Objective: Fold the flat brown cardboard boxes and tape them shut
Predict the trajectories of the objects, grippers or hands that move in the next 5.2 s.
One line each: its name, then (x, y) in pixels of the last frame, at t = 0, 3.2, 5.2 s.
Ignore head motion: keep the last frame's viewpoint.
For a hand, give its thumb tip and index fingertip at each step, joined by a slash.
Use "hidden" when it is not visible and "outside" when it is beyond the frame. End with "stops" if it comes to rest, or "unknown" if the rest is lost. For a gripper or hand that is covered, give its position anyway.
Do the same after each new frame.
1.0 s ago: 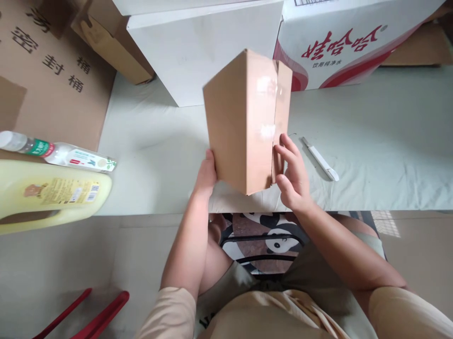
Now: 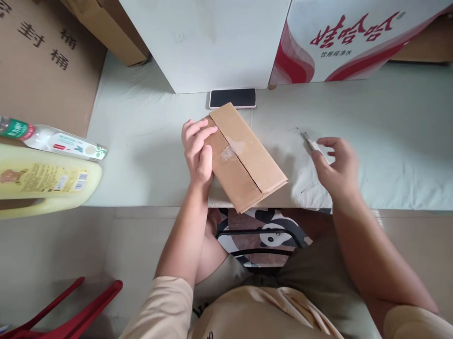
brown cardboard box: (244, 158) (261, 124) (264, 167)
left hand: (207, 149)/(215, 131) (195, 143)/(214, 136) (211, 146)/(207, 146)
right hand: (310, 154)/(311, 145) (284, 173)/(306, 139) (339, 149)/(327, 155)

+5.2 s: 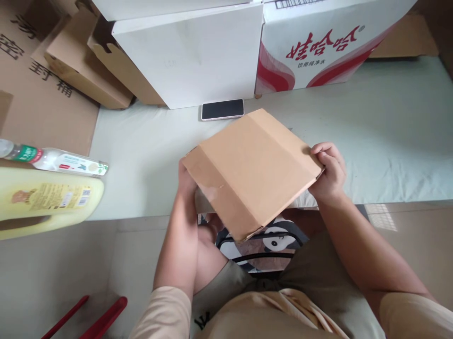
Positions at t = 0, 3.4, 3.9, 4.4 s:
brown cardboard box: (253, 171) (237, 144) (270, 146) (277, 152)
left hand: (203, 156)/(200, 156) (184, 147)/(196, 143) (206, 160)/(206, 148) (217, 166)/(224, 154)
right hand: (318, 150)/(310, 157) (320, 141)/(286, 145) (338, 139)/(286, 140) (321, 146)/(294, 142)

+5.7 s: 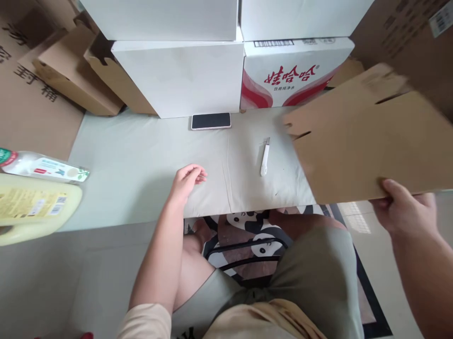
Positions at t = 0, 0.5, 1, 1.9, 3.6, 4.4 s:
brown cardboard box: (120, 80) (120, 80) (120, 80) hidden (230, 161) (228, 162)
left hand: (203, 168)/(202, 171) (209, 168)/(208, 171) (189, 165)/(194, 169) (152, 166)/(154, 171) (177, 157)/(181, 151) (183, 157)/(192, 148)

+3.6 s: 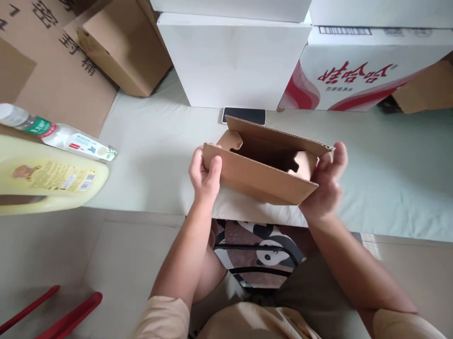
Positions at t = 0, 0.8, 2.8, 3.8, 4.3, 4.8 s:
brown cardboard box: (263, 165) (260, 166) (262, 157) (247, 187) (246, 187) (269, 193)
white utility knife: (299, 167) (299, 167) (299, 167) (300, 167) (313, 163) (316, 191)
left hand: (216, 155)/(216, 147) (219, 154)/(228, 145) unknown

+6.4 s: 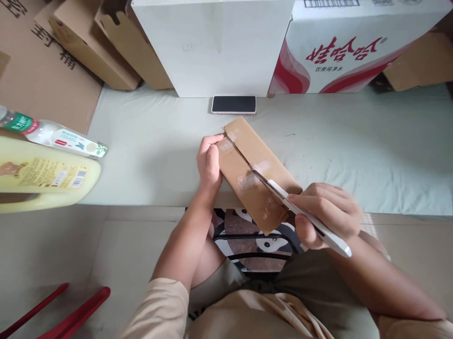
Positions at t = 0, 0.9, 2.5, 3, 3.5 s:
brown cardboard box: (256, 176) (258, 176) (257, 171) (247, 158) (276, 126)
white utility knife: (304, 216) (336, 244) (345, 165) (297, 156) hidden
left hand: (215, 142)/(221, 139) (216, 144)/(223, 139) (208, 133)/(216, 138) (190, 135)/(198, 135) unknown
right hand: (297, 212)/(285, 208) (318, 229)/(305, 231) (335, 159)/(326, 160) (285, 174)/(289, 156) (291, 176)/(297, 170)

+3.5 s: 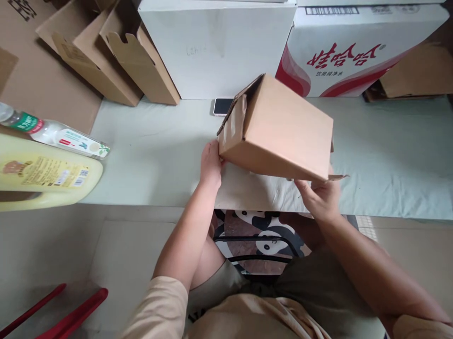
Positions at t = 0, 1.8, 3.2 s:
brown cardboard box: (277, 129) (280, 143) (256, 161)
right hand: (292, 178)/(298, 172) (289, 179)/(294, 180) (330, 166)/(316, 178)

